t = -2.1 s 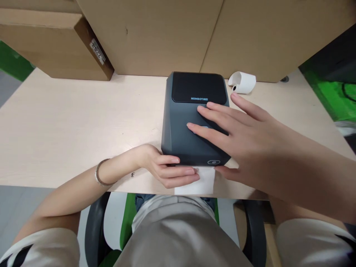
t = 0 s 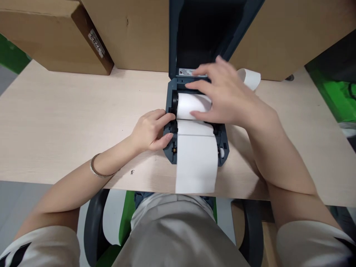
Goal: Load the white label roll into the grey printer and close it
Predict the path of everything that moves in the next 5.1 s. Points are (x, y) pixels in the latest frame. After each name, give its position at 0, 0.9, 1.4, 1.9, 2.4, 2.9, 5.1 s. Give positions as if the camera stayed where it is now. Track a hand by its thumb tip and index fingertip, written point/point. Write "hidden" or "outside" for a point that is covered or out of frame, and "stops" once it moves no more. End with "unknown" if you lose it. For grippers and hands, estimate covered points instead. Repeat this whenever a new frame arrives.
large white label roll: (193, 106) (211, 85) (251, 60) (226, 92) (229, 91) stops
small white label roll with curled tail: (249, 79) (249, 79) (249, 79) (249, 79) (249, 79) (244, 78) (190, 115)
right hand: (194, 105)/(188, 85) (207, 106)/(207, 69) (243, 83)/(263, 39) (221, 103)/(221, 87) (249, 81)/(260, 66) (238, 93)/(247, 82) (211, 174)/(204, 178)

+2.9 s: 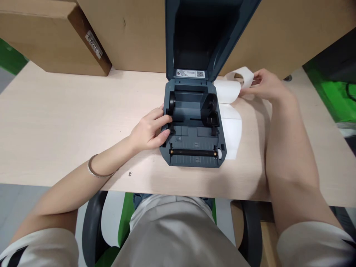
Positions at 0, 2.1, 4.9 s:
grey label printer's hinged lid: (204, 34) (204, 34) (201, 115)
small white label roll with curled tail: (241, 79) (187, 117) hidden
right hand: (236, 94)/(245, 83) (208, 176)/(202, 180) (205, 113)/(185, 86)

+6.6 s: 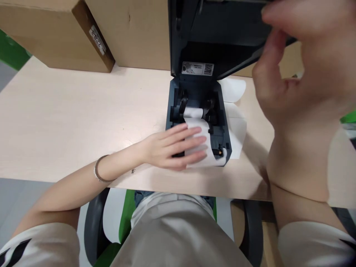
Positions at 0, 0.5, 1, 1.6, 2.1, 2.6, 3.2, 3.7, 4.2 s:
large white label roll: (233, 90) (233, 90) (233, 90) (233, 90) (233, 90) (233, 90) (228, 88) (229, 87) (250, 72)
small white label roll with curled tail: (193, 113) (193, 113) (193, 113) (196, 108) (229, 103) (253, 99) stops
left hand: (191, 167)/(198, 154) (169, 163)/(194, 132) (177, 136)/(184, 116) (177, 137)/(174, 126) stops

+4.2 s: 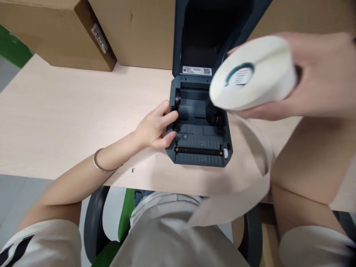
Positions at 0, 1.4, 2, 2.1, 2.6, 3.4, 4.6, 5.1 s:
grey label printer's hinged lid: (212, 30) (212, 30) (212, 30) (212, 30) (212, 30) (212, 30) hidden (247, 73)
large white label roll: (253, 73) (198, 106) stops
left hand: (177, 136)/(174, 126) (177, 138)/(176, 126) (178, 136)/(175, 125) (178, 137)/(175, 125) (177, 136)/(175, 125) (177, 135)/(177, 123) (186, 169)/(188, 169) (185, 170)/(182, 181)
right hand: (226, 106)/(230, 59) (172, 154)/(179, 120) (164, 167)/(182, 127) (165, 167)/(182, 127) (170, 163)/(183, 126) (172, 186)/(181, 142) unknown

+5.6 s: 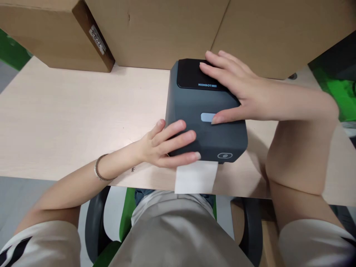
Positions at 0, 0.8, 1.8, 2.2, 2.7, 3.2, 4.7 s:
grey label printer's hinged lid: (206, 110) (203, 113) (208, 104) (210, 66) (213, 33) (207, 34) (207, 34)
large white label roll: (196, 103) (196, 103) (196, 103) (196, 103) (196, 103) (196, 103) (279, 42)
left hand: (184, 160)/(190, 144) (185, 161)/(196, 160) unknown
right hand: (208, 116)/(199, 65) (208, 130)/(198, 74) (231, 157)/(203, 114) unknown

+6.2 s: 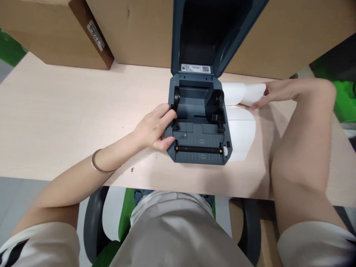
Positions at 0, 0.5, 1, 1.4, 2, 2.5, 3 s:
small white label roll with curled tail: (254, 94) (246, 88) (232, 76) (193, 97) (194, 103) (194, 110) (194, 109)

